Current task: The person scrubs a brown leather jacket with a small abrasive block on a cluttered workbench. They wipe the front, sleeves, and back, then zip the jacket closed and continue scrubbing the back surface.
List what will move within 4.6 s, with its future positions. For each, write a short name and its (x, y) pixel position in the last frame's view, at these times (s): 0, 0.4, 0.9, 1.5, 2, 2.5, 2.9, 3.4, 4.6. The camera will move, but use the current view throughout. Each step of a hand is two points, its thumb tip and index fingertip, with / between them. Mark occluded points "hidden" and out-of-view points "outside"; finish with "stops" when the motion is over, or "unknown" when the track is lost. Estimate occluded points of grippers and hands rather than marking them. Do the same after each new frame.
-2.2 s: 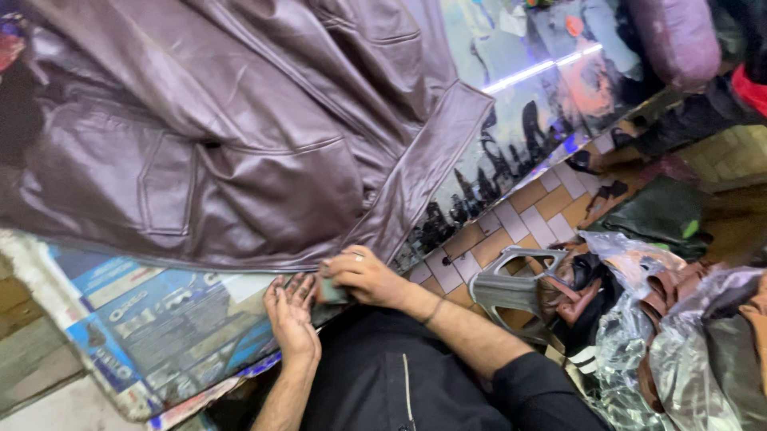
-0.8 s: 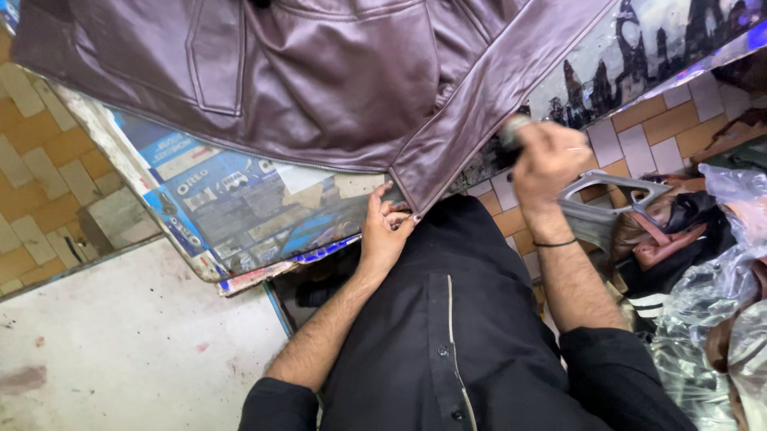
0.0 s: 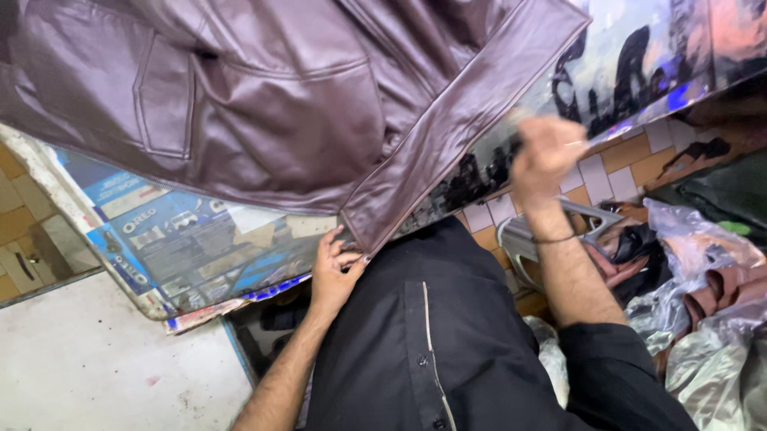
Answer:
brown leather jacket: (282, 90) (285, 59) (324, 39) (348, 42) (346, 50) (342, 62) (361, 76) stops
small grey-green abrasive block: (521, 122) (520, 104) (665, 3) (549, 20) (494, 137) (513, 78) (471, 121) (431, 179) (402, 167)
left hand: (365, 261)/(341, 226) (352, 234)/(337, 218) (470, 131)/(467, 109) (445, 170)/(431, 131) (443, 174)/(432, 131) (369, 181)/(335, 165) (360, 177)/(330, 152) (356, 177)/(329, 153) (349, 175)/(322, 151)
right hand: (520, 128)/(505, 122) (564, 86)/(546, 77) (645, 22)/outside (523, 60)/(519, 45) (532, 109)/(519, 98) (494, 108)/(483, 100) (466, 147)/(461, 132) (446, 180)/(433, 169) (410, 178)/(401, 161)

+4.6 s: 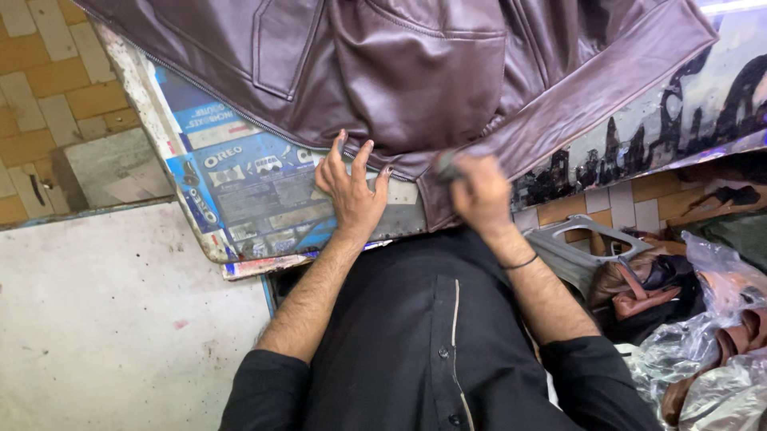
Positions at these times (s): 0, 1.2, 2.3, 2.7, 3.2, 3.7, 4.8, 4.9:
brown leather jacket: (413, 66) (393, 49) outside outside outside outside outside outside
small grey-green abrasive block: (448, 169) (528, 131) outside (757, 16) outside stops
left hand: (389, 168)/(371, 137) (388, 164)/(367, 134) (424, 135)/(391, 116) (428, 129)/(395, 116) (409, 171)/(381, 167) (457, 58)/(399, 66) outside outside
right hand: (455, 181)/(451, 162) (515, 150)/(512, 129) outside outside outside outside outside outside

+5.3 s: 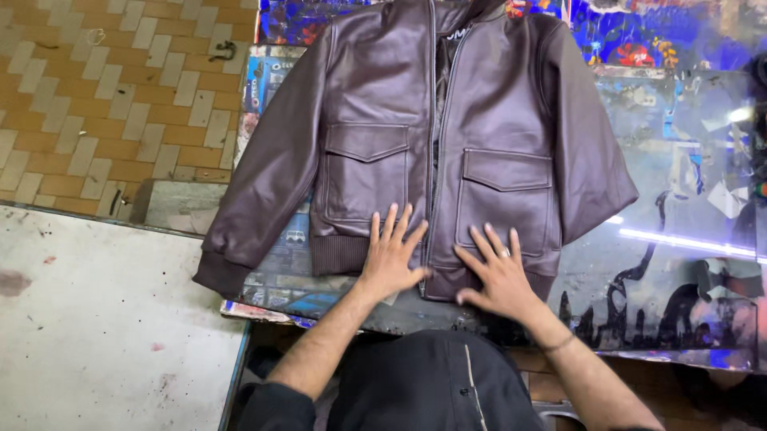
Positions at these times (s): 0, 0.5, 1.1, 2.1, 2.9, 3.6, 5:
brown leather jacket: (431, 150) (431, 169) (408, 155) (421, 172) (416, 193) (421, 211) (415, 210)
left hand: (427, 275)/(425, 226) (391, 282)/(392, 264) (205, 230)/(221, 205) (411, 295)/(429, 254) (425, 302)/(417, 286) (419, 314)/(427, 309) (420, 299)/(418, 290)
right hand: (460, 293)/(462, 249) (471, 299)/(477, 270) (439, 42)/(434, 29) unknown

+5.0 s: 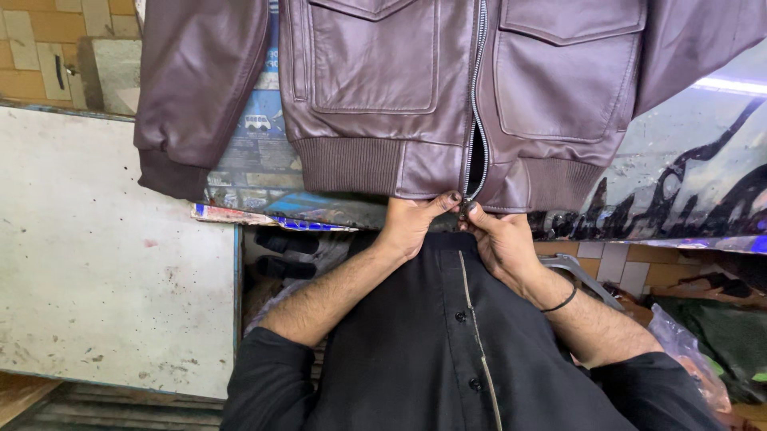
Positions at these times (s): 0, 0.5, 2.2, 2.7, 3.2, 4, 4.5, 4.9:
brown leather jacket: (449, 72) (447, 76) hidden (415, 128) (715, 59) (512, 33) (514, 73) (448, 152)
left hand: (453, 197)/(450, 184) (444, 209)/(445, 197) (397, 265)/(396, 255) (324, 29)/(315, 4) outside (261, 113)/(253, 113) (404, 187)/(379, 162) (334, 263)/(313, 243)

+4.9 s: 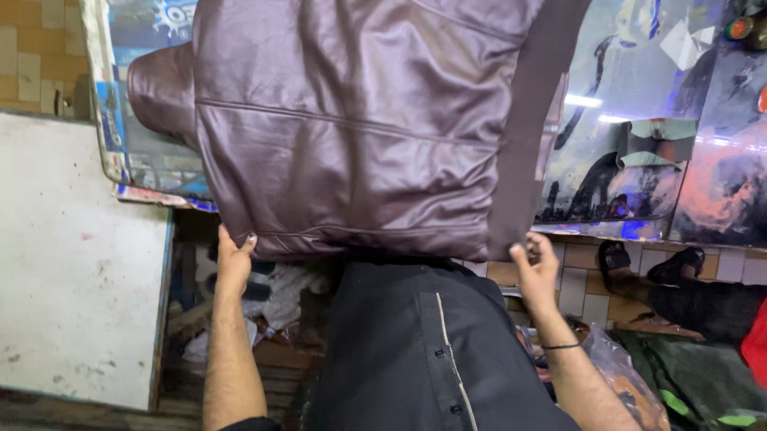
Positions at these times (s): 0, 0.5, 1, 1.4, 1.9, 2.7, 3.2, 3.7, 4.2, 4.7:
brown leather jacket: (366, 132) (357, 136) (373, 117) (399, 121) (384, 116) (333, 103) (327, 110) (321, 117) (318, 121) (321, 124)
small grey-green abrasive block: (657, 144) (657, 144) (657, 144) (657, 144) (657, 144) (657, 144) (711, 155) (701, 69) outside outside
left hand: (255, 236)/(237, 214) (247, 252)/(218, 237) (397, 13)/outside (376, 1)/outside (462, 12)/outside (596, 90)/(581, 26) (598, 87)/(583, 22) (610, 90)/(600, 19) (607, 94)/(597, 41) (606, 87)/(611, 34)
right hand: (514, 246)/(522, 235) (494, 263)/(495, 246) (585, 81)/(635, 53) (639, 18)/(644, 6) (620, 1)/outside (620, 183)/(675, 166) (696, 173)/(721, 162) (679, 92)/(706, 67) outside outside

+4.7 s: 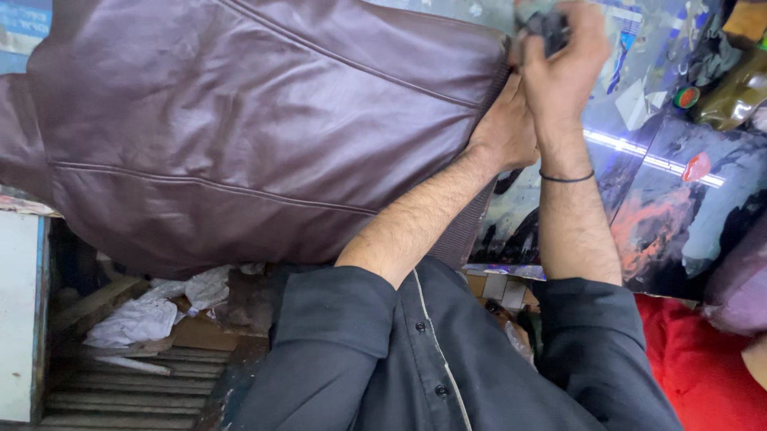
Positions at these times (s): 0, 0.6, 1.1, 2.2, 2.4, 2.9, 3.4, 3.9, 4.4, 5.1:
brown leather jacket: (258, 132) (256, 129) (262, 132) (318, 153) (315, 148) (275, 132) (277, 114) (286, 123) (306, 124) (301, 108)
small grey-green abrasive block: (542, 24) (511, 65) (474, 94) (550, 131) (527, 122) outside outside outside outside (534, 25)
left hand: (550, 135)/(558, 85) (556, 128)/(563, 77) (566, 129)/(570, 75) (310, 80)/(326, 0) (311, 51)/outside (292, 64)/outside (284, 72)/outside (285, 67)/outside (285, 67)/outside (288, 58)/outside
right hand: (532, 48)/(543, 30) (518, 64)/(531, 56) (503, 84)/(503, 63) (550, 124)/(566, 118) (510, 115)/(535, 108) (352, 37)/(376, 26) (375, 29)/(393, 7) (460, 80)/(456, 51) (487, 61)/(473, 48) (511, 123)/(527, 98)

